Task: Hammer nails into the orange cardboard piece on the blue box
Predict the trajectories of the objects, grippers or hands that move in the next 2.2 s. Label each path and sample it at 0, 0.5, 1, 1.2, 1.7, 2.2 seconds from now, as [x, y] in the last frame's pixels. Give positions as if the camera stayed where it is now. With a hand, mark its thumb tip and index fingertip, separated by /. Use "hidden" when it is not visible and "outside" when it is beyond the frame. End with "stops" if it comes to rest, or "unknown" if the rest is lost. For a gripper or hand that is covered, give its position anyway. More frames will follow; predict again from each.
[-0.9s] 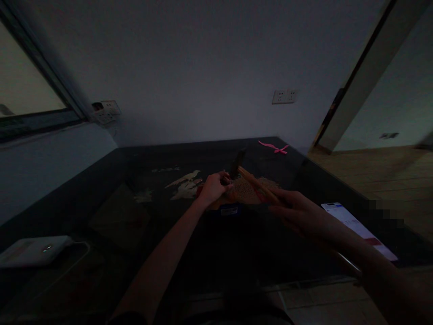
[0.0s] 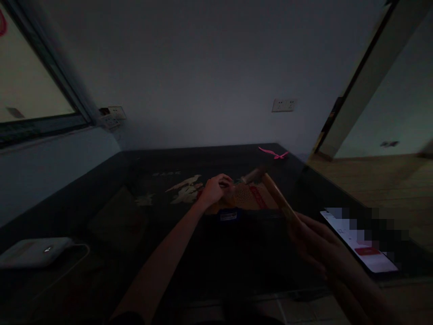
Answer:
wooden-handled hammer: [284, 208] [314, 251] [326, 295] [301, 272] [273, 221] [270, 206]
orange cardboard piece with nails: [244, 196] [243, 197] [250, 196] [256, 190] [281, 176] [286, 171]
small blue box: [228, 216] [231, 218] [237, 218] [245, 211] [269, 193] [274, 185]
left hand: [233, 187]/[231, 181] [222, 211]/[217, 177] [227, 210]/[221, 176] [234, 204]/[229, 174] [260, 188]/[257, 163] [267, 183]/[262, 159]
right hand: [293, 222]/[277, 210] [314, 296]/[299, 272] [318, 297]/[301, 280] [298, 275]/[289, 262] [270, 223]/[265, 218] [265, 209]/[262, 203]

